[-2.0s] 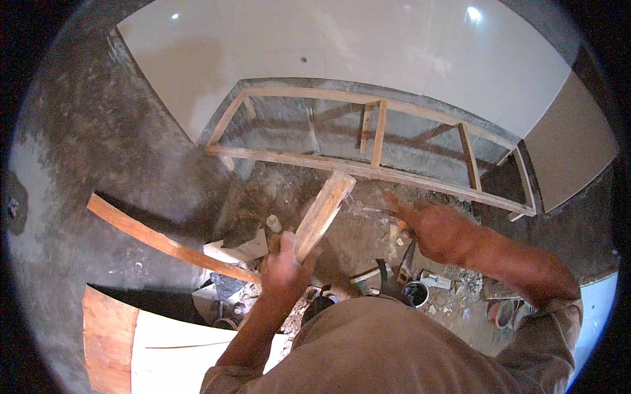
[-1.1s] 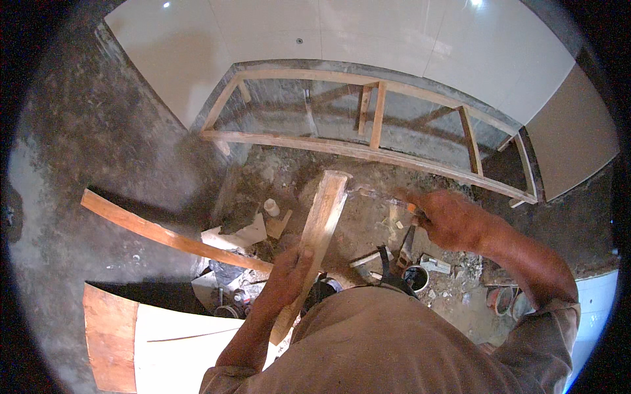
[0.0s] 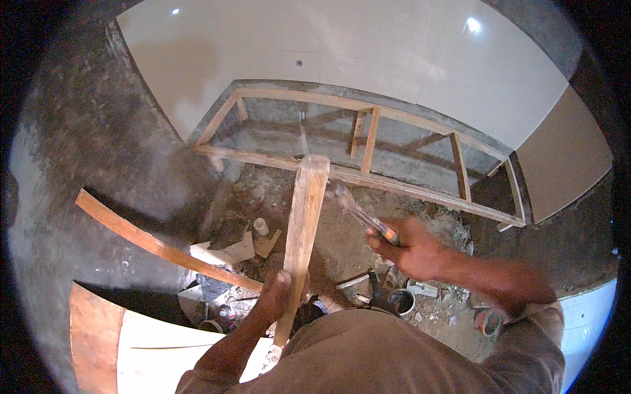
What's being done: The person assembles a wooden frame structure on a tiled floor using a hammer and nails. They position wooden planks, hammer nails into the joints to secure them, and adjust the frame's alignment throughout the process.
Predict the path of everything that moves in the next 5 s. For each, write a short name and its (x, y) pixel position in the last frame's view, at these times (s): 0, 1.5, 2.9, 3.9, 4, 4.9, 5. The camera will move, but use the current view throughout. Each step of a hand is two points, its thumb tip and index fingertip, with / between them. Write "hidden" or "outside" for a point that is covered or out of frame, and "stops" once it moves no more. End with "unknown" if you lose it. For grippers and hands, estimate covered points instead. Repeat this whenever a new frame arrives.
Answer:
short wooden beam: (301, 241) (319, 272) (309, 265) (305, 266) (303, 267) (272, 231) (268, 229)
metal pincers with orange-trimmed handles: (365, 217) (395, 226) (370, 228) (379, 215) (373, 221) (401, 256) (403, 270)
left hand: (283, 270)/(303, 279) (322, 320)/(319, 308) (314, 328)/(313, 308) (310, 320)/(313, 304) (314, 321)/(316, 306) (278, 226)/(280, 227) (264, 195)/(271, 204)
right hand: (371, 246)/(375, 243) (415, 239)/(413, 231) (380, 249)/(385, 246) (398, 237)/(399, 229) (380, 246)/(384, 236) (393, 238)/(389, 241) (390, 246)/(385, 252)

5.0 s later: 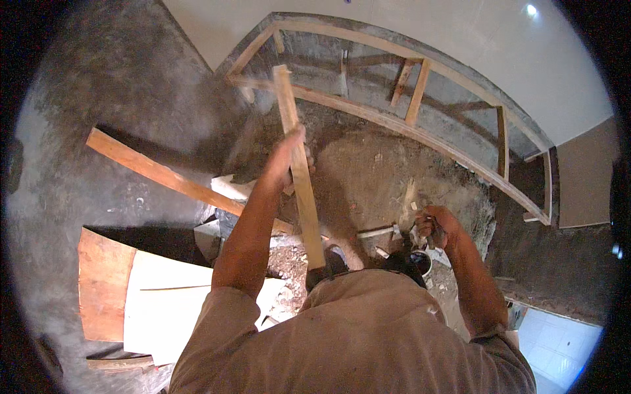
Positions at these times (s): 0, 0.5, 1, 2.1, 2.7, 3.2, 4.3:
short wooden beam: (299, 167) (335, 198) (374, 225) (349, 205) (345, 202) stops
metal pincers with orange-trimmed handles: (424, 231) (384, 187) stops
small red packet: hidden hidden hidden hidden (412, 258) hidden (418, 286)
left hand: (300, 128)/(306, 140) (338, 182)/(333, 175) (366, 250)/(363, 249) (339, 223)/(332, 220) (335, 228)/(331, 227) (357, 264)/(357, 264) (379, 275)/(378, 277)
right hand: (425, 206)/(419, 211) (369, 237)/(365, 230) (380, 265)/(381, 265) (405, 233)/(409, 234) (408, 242)/(411, 245) (415, 275)/(416, 275) (429, 279)/(431, 279)

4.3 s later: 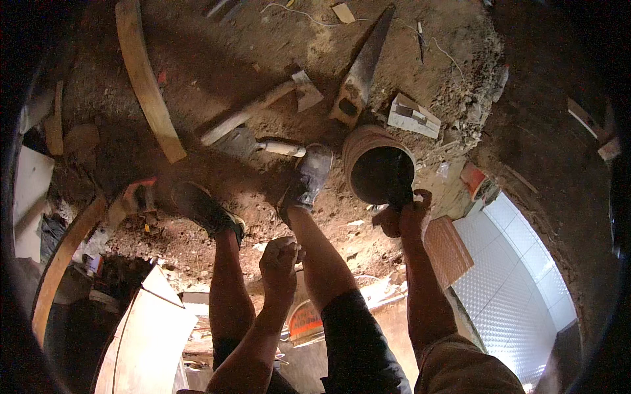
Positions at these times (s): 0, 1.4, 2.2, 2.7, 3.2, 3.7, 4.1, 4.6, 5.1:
short wooden beam: (141, 81) (141, 81) (141, 81) (141, 81) (141, 81) (141, 81) (141, 81) (107, 118) hidden
wooden-handled hatchet: (258, 106) (258, 106) (258, 106) (258, 106) (258, 106) (258, 106) (258, 106) (287, 136) hidden
small red packet: (386, 222) (274, 159) stops
left hand: (293, 245)/(292, 240) (315, 243)/(311, 239) (330, 207)/(338, 183) (338, 210)/(345, 183) (330, 230)/(329, 213) (275, 176)/(276, 163) (169, 112)/(158, 119) (127, 141)/(135, 132) unknown
right hand: (408, 199)/(413, 195) (373, 164)/(377, 159) (348, 182)/(348, 173) (357, 165)/(363, 157) (396, 187)/(397, 187) (343, 160)/(338, 165) (268, 90)/(270, 100) (282, 126)/(286, 132) unknown

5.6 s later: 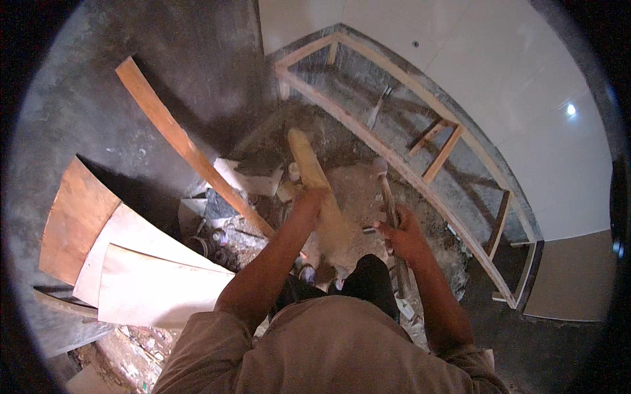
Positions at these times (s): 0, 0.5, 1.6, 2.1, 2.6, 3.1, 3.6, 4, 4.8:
short wooden beam: (317, 187) (352, 134) (442, 117) (381, 123) (390, 126) (387, 131) (396, 134) (399, 138) (408, 164)
wooden-handled hatchet: (392, 222) (428, 184) hidden (448, 147) (434, 161) (425, 150) (394, 144) (393, 140) (422, 146)
left hand: (324, 189)/(323, 189) (351, 169)/(338, 146) (424, 132)/(421, 124) (379, 119)/(374, 117) (394, 120)/(388, 115) (396, 124)/(387, 120) (401, 121)/(394, 125) (351, 112)/(349, 109) (346, 166)/(347, 160)
right hand: (375, 223)/(385, 218) (414, 178)/(419, 179) (474, 146)/(474, 147) (442, 136)/(445, 142) (428, 148)/(430, 154) (419, 137)/(421, 144) (393, 128)/(392, 132) (391, 123)/(393, 130) (412, 144)/(410, 149)

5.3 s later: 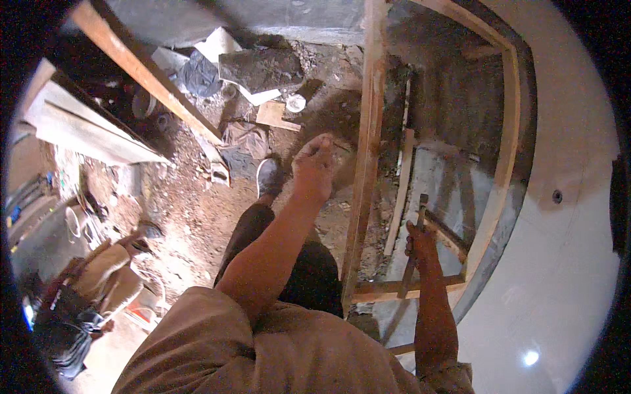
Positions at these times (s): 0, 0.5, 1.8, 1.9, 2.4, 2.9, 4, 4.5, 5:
short wooden beam: (370, 191) (353, 175) (353, 175) (353, 175) (353, 175) (353, 175) (353, 175) (353, 175) (349, 170)
wooden-handled hatchet: (414, 246) (439, 227) (319, 147) (319, 150) (283, 139) (315, 134) (284, 280) hidden hidden
metal nail: (340, 147) (318, 160) (330, 161) (324, 163) (298, 171) (298, 171) hidden hidden hidden
left hand: (329, 141)/(331, 139) (359, 148)/(362, 149) (384, 150)/(384, 147) (382, 150)/(383, 148) (397, 227)/(389, 221) (395, 225)/(386, 221) (299, 182)/(295, 186) (338, 190)/(336, 192) (335, 186)/(333, 188)
right hand: (411, 228)/(410, 230) (433, 230)/(441, 212) (342, 160)/(323, 134) (341, 160)/(326, 137) (297, 153)/(284, 127) (329, 141)/(323, 120) (271, 291)/(281, 287) (284, 275)/(289, 276) (287, 273)/(291, 275)

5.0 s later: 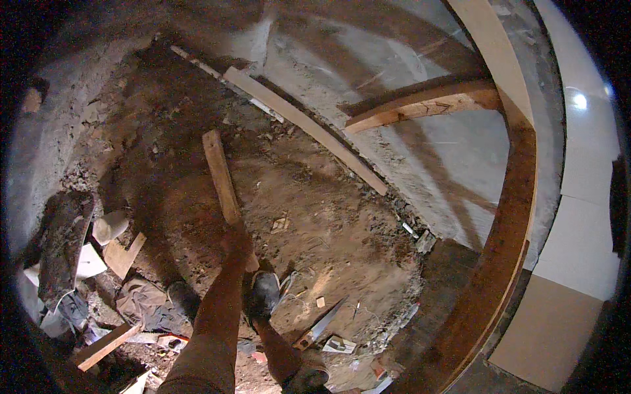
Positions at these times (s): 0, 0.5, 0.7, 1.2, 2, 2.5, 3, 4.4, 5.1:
short wooden beam: (228, 200) (152, 339) outside hidden hidden hidden hidden hidden hidden
wooden-handled hatchet: hidden hidden outside outside hidden hidden hidden (598, 118) hidden
left hand: (245, 226)/(248, 229) (155, 335)/(161, 336) (116, 389)/(134, 388) unknown
right hand: outside/(316, 383) outside/(308, 392) outside outside unknown

